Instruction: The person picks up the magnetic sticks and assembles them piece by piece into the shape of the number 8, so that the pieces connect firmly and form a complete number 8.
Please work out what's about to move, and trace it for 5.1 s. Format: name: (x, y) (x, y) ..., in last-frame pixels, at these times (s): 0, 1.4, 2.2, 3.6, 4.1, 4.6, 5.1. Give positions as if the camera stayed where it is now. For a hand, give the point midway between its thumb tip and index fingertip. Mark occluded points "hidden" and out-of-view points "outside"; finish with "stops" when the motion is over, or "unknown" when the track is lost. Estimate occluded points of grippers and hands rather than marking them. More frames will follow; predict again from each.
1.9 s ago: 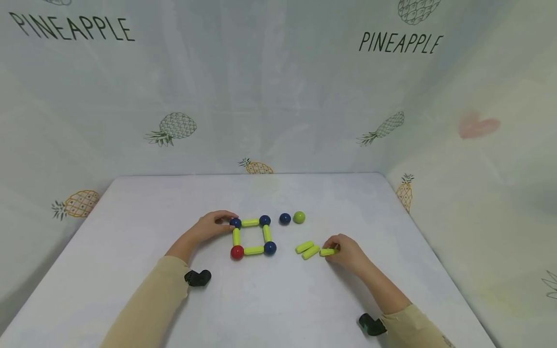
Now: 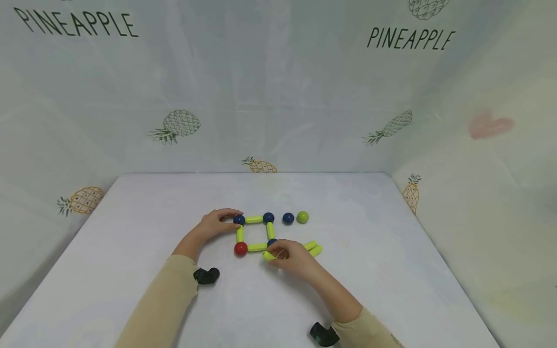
lime green magnetic stick: (271, 257) (244, 267) stops
right hand: (268, 262) (241, 265) (238, 266) (254, 257) (270, 243) (283, 230) (286, 224)

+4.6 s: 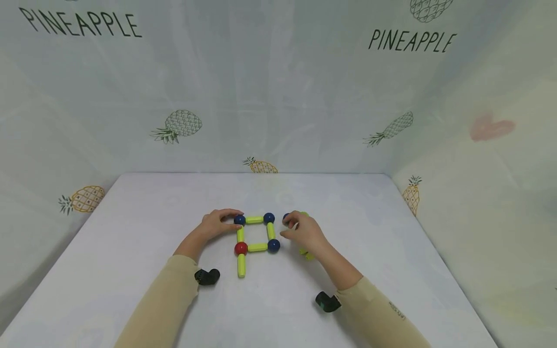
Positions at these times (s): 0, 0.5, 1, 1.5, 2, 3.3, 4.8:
blue magnetic ball: (287, 218) (287, 218) (289, 218) (288, 219) (289, 219) (278, 233) (254, 271)
right hand: (283, 231) (287, 224) (287, 222) (287, 222) (288, 222) (275, 236) (251, 278)

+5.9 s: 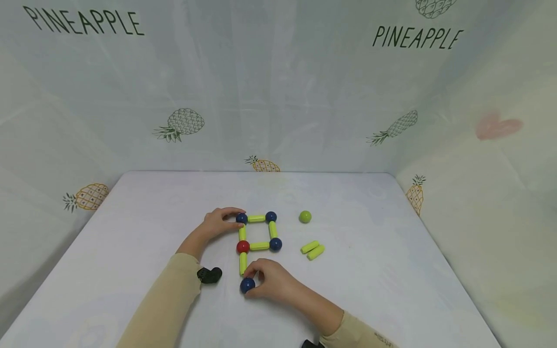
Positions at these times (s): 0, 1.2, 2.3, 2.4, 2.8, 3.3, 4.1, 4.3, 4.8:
lime green magnetic stick: (316, 252) (316, 252) hidden hidden (317, 253) (315, 254) (310, 259) (307, 260) (294, 265)
right hand: (243, 293) (257, 279) (301, 257) (303, 257) (312, 259) (315, 260) (312, 265) (308, 265) (296, 271)

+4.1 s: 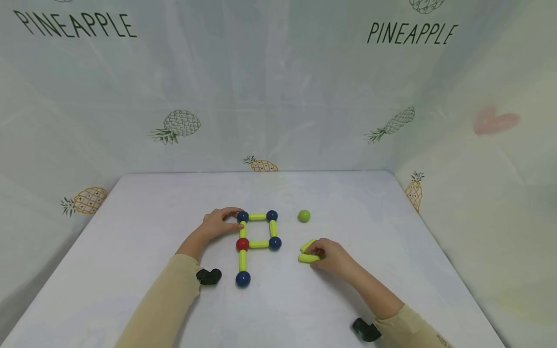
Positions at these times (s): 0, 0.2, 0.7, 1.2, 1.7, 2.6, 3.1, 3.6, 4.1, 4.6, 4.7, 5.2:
lime green magnetic stick: (309, 258) (306, 259) (293, 265) (283, 268) (272, 271) (261, 277) stops
right hand: (311, 264) (307, 265) (295, 271) (283, 273) (273, 277) (262, 283) (260, 285) (266, 276) (285, 252) (299, 232) (301, 230) (307, 220)

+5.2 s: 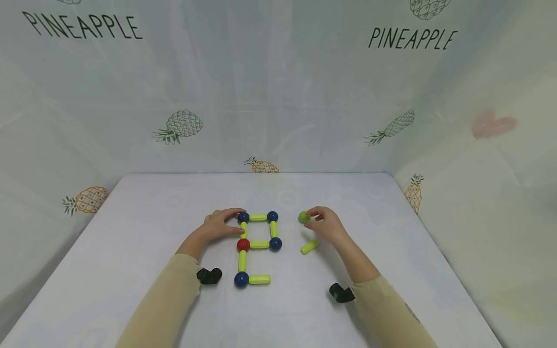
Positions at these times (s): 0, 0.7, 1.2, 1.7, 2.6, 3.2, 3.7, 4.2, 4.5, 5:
green magnetic ball: (304, 217) (304, 218) (304, 218) (304, 219) (298, 229) (291, 240) (285, 252) (281, 263) (280, 269) (278, 277)
right hand: (308, 221) (305, 218) (304, 219) (304, 221) (297, 233) (289, 244) (282, 257) (278, 269) (277, 275) (276, 282)

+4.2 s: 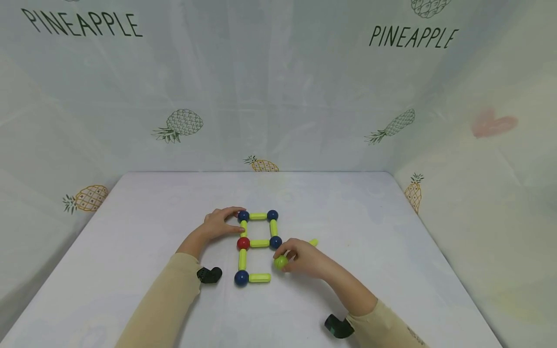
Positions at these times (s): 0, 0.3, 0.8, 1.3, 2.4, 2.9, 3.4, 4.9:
green magnetic ball: (281, 262) (280, 267) (278, 275) stops
right hand: (278, 267) (277, 273) (276, 281) (276, 283) (290, 270) (302, 258) (307, 251) (308, 253)

